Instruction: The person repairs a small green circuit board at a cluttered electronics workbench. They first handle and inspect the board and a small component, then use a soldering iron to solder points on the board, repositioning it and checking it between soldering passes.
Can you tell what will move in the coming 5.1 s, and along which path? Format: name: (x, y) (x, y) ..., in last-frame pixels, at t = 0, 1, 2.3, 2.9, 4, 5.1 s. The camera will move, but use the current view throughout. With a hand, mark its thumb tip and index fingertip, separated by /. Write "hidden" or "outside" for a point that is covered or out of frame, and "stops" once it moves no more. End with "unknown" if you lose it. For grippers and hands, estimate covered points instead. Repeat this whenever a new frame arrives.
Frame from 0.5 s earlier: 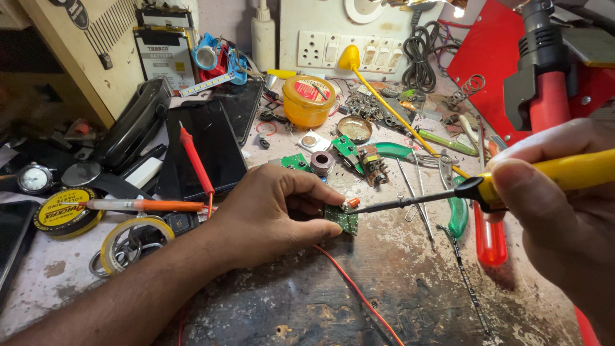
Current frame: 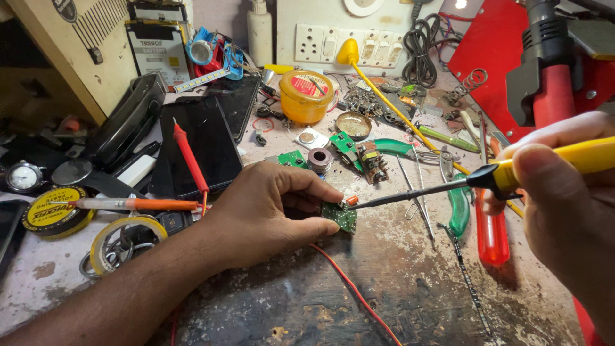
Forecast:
yellow soldering iron: (500, 176) (496, 174) (493, 159) (496, 156) (500, 158) (496, 173)
right hand: (537, 159)/(521, 156) (526, 154)/(512, 156) (521, 139)/(504, 148) (520, 133)/(502, 145) (535, 134)/(517, 146) (531, 156)/(517, 155)

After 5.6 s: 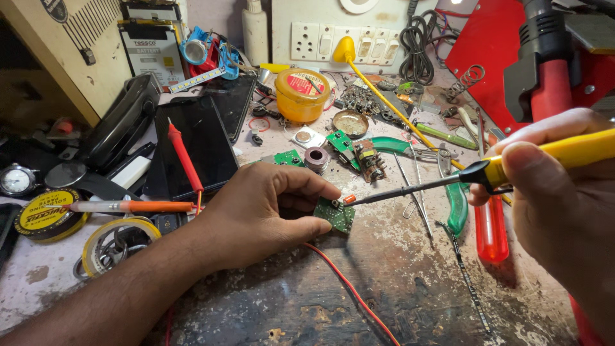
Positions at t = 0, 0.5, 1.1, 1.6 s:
right hand: (523, 155)/(510, 154) (523, 160)/(511, 156) (515, 163)/(512, 159) (518, 167)/(514, 164)

